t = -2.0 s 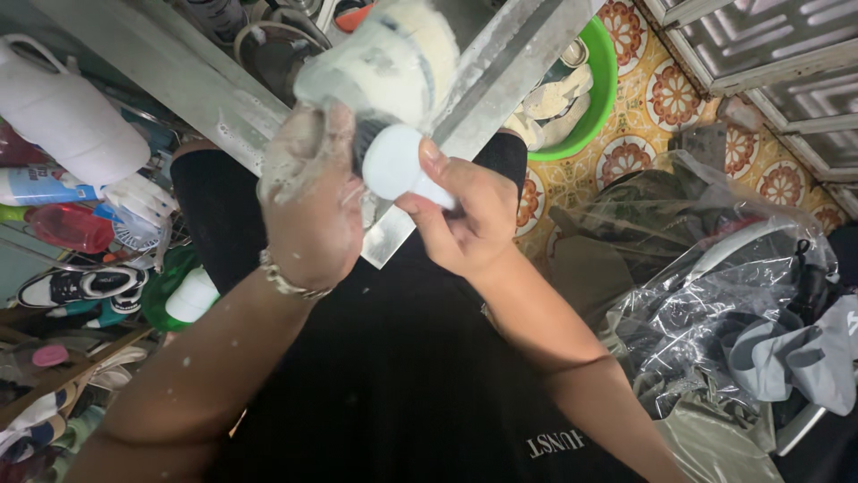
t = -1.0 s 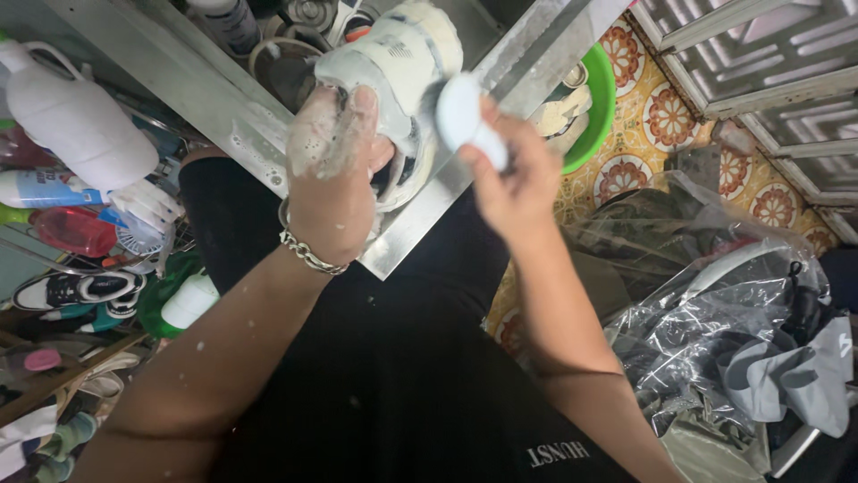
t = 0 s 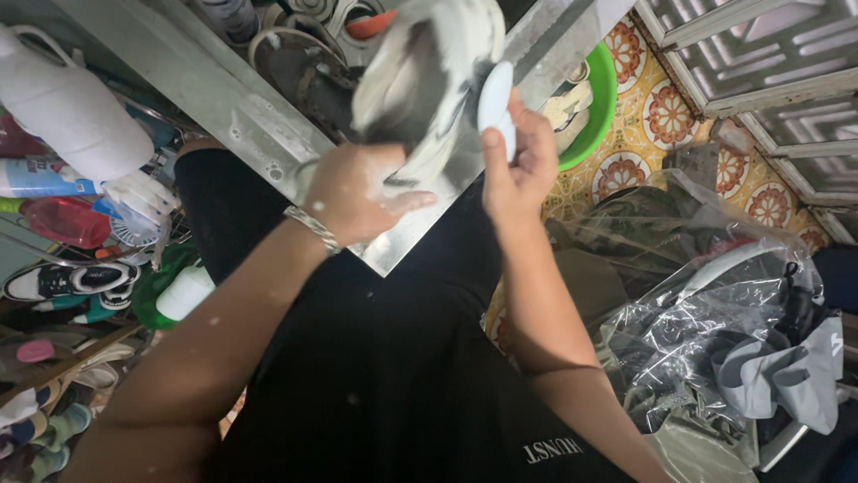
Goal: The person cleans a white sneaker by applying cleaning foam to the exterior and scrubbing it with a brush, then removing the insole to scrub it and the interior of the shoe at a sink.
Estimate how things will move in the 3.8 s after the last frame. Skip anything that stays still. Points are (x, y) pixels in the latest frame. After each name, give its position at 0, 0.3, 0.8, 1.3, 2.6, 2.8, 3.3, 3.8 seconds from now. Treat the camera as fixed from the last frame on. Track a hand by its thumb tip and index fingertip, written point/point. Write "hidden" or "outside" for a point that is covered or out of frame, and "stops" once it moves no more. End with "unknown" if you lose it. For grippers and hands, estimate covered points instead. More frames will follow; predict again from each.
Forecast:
white sneaker: (422, 91) (419, 130) (404, 133) (380, 159) (403, 134) (390, 129) (373, 102) (376, 98)
pale blue scrub brush: (497, 107) (493, 111) (442, 181) (528, 120) (451, 74) (440, 67) hidden hidden
left hand: (435, 174)/(419, 151) (439, 171)/(419, 164) (434, 193)/(421, 181) (384, 202)/(397, 190) (361, 122)/(358, 93) (336, 99)/(356, 79) (323, 80)/(328, 61) (324, 90)/(322, 63)
right hand: (485, 133)/(505, 112) (490, 131)/(504, 114) (457, 193)/(475, 166) (510, 144)/(528, 131) (432, 87)/(434, 49) (435, 77)/(430, 50) (426, 74)/(435, 70) (436, 78)/(440, 64)

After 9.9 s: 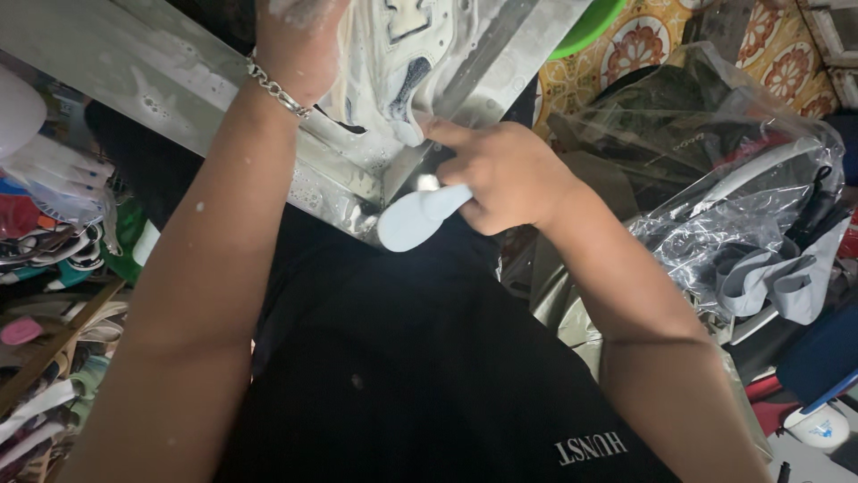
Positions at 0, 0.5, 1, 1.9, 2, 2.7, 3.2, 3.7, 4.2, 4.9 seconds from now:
white sneaker: hidden hidden hidden (394, 46) (401, 48) (427, 61) (365, 10) (358, 10) outside (222, 89)
pale blue scrub brush: (420, 216) (526, 66) (493, 59) (478, 64) (453, 124) (620, 72) outside outside outside outside
light grey insole: hidden hidden hidden hidden hidden hidden hidden hidden (464, 27) (220, 13)
right hand: (476, 204)/(451, 191) (530, 117)/(564, 54) (495, 116)/(465, 97) (489, 73)/(471, 64) (464, 123)/(464, 90) (558, 140)/(573, 142) (419, 56)/outside (407, 23)/outside (506, 39)/(534, 65) outside

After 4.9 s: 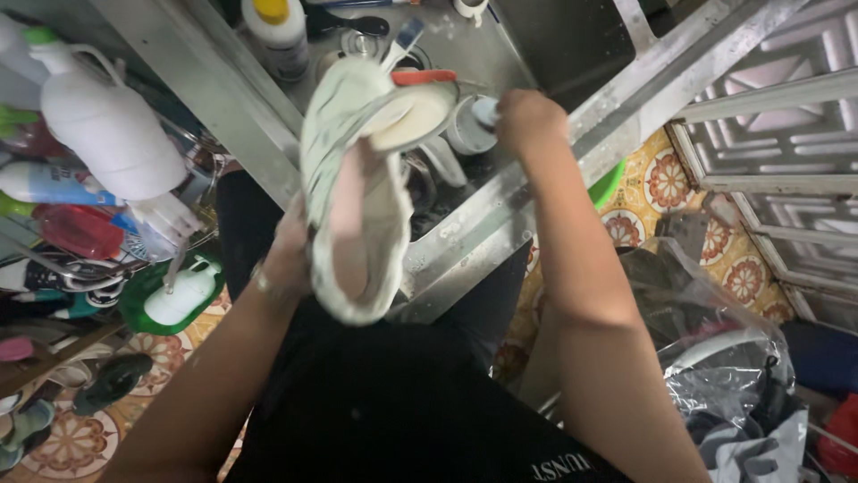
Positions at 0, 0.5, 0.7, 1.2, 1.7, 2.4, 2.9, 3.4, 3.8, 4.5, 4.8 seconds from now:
white sneaker: (355, 188) (317, 235) (332, 222) (356, 234) (383, 266) (382, 273) (380, 270) (383, 280) (384, 275) (385, 262) (386, 257)
pale blue scrub brush: (485, 111) (476, 116) (422, 185) (446, 196) (417, 194) (441, 189) (444, 194) (384, 251) (453, 195) (387, 257) (400, 244)
left hand: (319, 199)/(351, 161) (343, 281)/(261, 235) (342, 265)/(246, 226) (370, 152)/(359, 133) (396, 208)/(400, 188) (401, 220)/(406, 205) (399, 223)/(401, 211) (402, 233)/(407, 217) (397, 225)/(400, 213) (364, 187)/(390, 192) (360, 190)/(386, 196)
right hand: (503, 122)/(503, 108) (489, 143)/(494, 129) (424, 225)/(430, 209) (450, 244)/(468, 194) (419, 221)/(438, 193) (436, 216)/(448, 192) (428, 240)/(438, 202) (434, 242)/(430, 221) (442, 227)/(448, 202) (426, 259)/(424, 238) (427, 247)/(430, 220)

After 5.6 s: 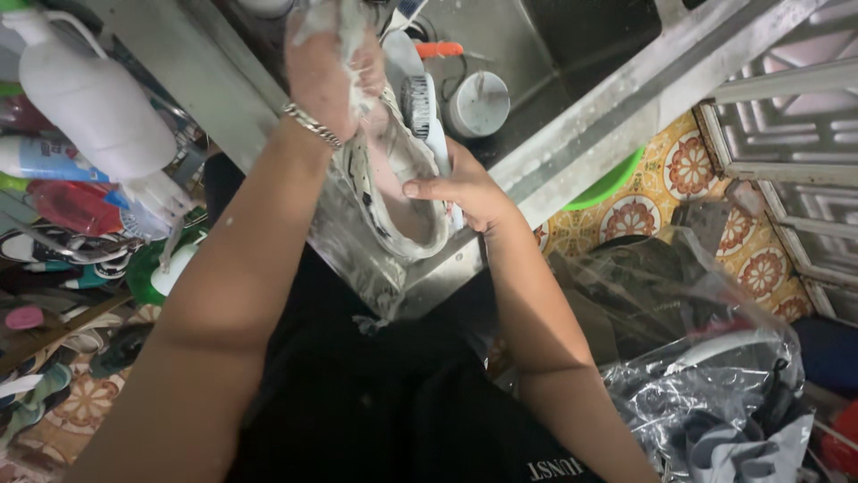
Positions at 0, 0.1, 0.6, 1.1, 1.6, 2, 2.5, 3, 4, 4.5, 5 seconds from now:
white sneaker: (385, 154) (394, 140) (516, 25) (468, 11) (449, 34) (449, 34) hidden hidden hidden hidden hidden
pale blue scrub brush: (426, 121) (430, 107) (579, 14) (535, 16) (504, 59) (483, 87) (519, 154) (527, 133) (552, 117) (477, 155) (536, 116)
light grey insole: (401, 60) (401, 60) (401, 60) (414, 88) (425, 72) (385, 171) (471, 178) (478, 177) (500, 163) (505, 156) (496, 167)
left hand: outside/(347, 49) outside/(368, 38) (410, 4)/(406, 7) (430, 123)/(385, 98) (391, 119)/(359, 70) (350, 234)/(342, 179) (411, 224)/(439, 163) (423, 218)/(473, 197) (422, 224)/(478, 198) (420, 219)/(479, 198) (422, 214)/(476, 199)
right hand: (414, 193)/(406, 136) (426, 178)/(412, 126) (539, 35)/(535, 27) (526, 9)/(524, 20) (476, 115)/(476, 104) (497, 104)/(499, 90) (526, 168)/(539, 140) (512, 159)/(525, 132) (523, 148)/(536, 125) (512, 162)/(521, 139) (518, 145)/(531, 118)

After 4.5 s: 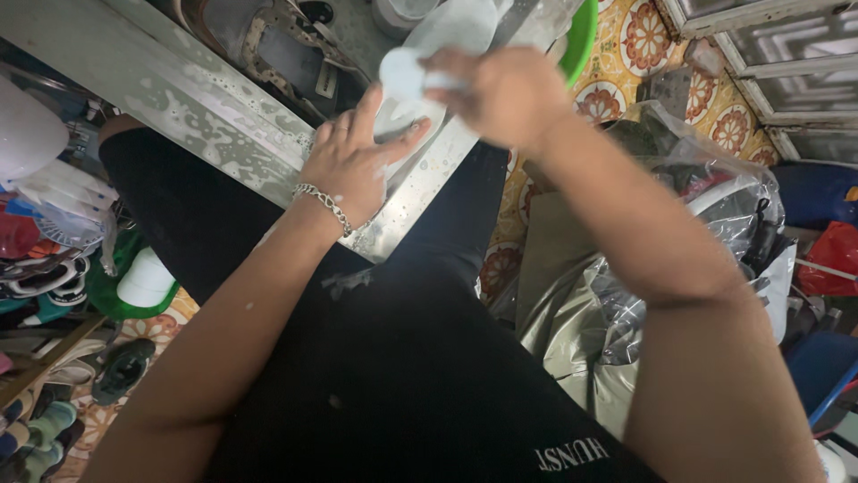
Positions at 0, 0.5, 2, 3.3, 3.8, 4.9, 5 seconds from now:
pale blue scrub brush: (414, 76) (467, 11) (421, 95) (420, 91) (448, 60) (417, 81) (395, 129)
light grey insole: (436, 64) (427, 80) (431, 79) (431, 72) (415, 90) (410, 90) (420, 72)
left hand: (373, 167)/(429, 127) (373, 160)/(426, 128) (375, 143)/(407, 140) (370, 152)/(407, 130) (357, 148)/(341, 77) (386, 147)/(341, 72) (385, 148)/(341, 73)
right hand: (455, 75)/(458, 45) (456, 52)/(463, 15) (454, 101)/(459, 68) (455, 100)/(464, 62) (439, 101)/(446, 66) (436, 110)/(432, 81) (433, 127)/(426, 99)

